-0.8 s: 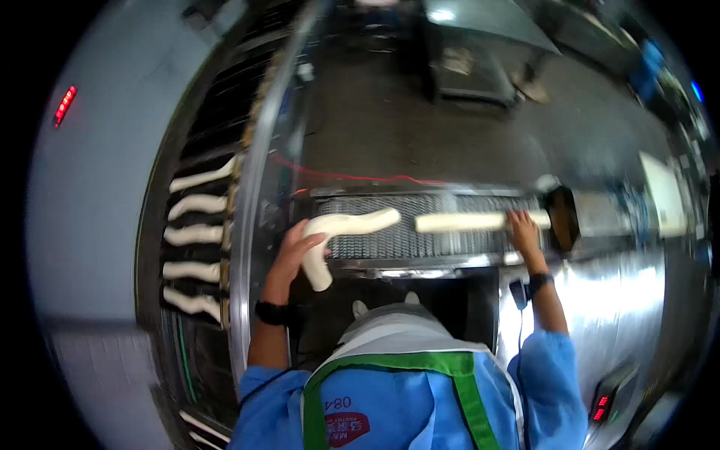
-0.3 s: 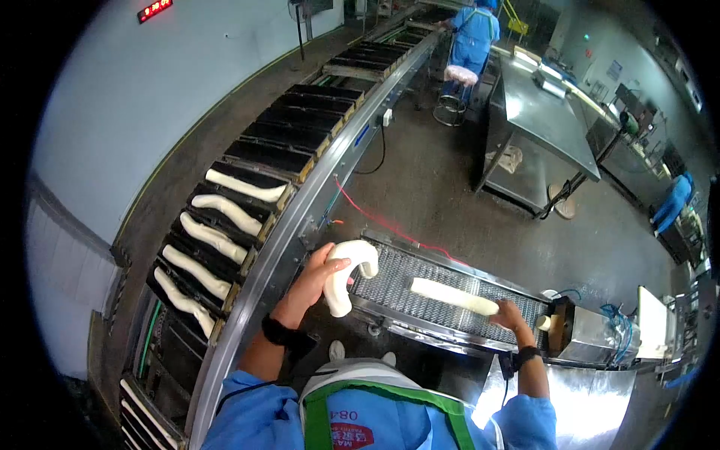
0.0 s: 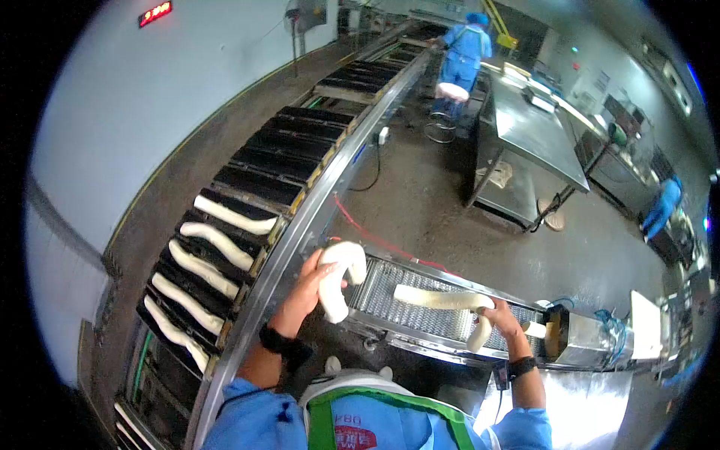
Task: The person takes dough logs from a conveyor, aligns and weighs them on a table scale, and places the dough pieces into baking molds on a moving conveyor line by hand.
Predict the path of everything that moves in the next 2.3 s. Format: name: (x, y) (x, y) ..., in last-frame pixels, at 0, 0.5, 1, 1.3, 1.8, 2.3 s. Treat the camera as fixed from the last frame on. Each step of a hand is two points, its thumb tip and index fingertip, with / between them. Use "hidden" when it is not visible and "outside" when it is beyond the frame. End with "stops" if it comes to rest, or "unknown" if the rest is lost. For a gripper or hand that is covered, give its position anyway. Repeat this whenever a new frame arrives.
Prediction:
white dough log: (340, 256) (234, 178) (254, 215) (248, 221) (236, 220) (222, 229)
white dough log: (464, 300) (481, 265) (340, 115) (257, 200) stops
white dough log: (537, 330) (537, 330) (523, 317) (514, 310) (500, 299) (478, 247)
left hand: (338, 262)/(340, 251) (230, 170)/(232, 169) (265, 224)/(256, 220) (263, 224)/(268, 222) (254, 225)/(242, 214) (259, 238)/(250, 230)
right hand: (480, 310)/(477, 305) (480, 269)/(473, 264) (315, 116)/(309, 113) (305, 163)/(309, 152) (490, 308)/(493, 283) (454, 241)/(464, 221)

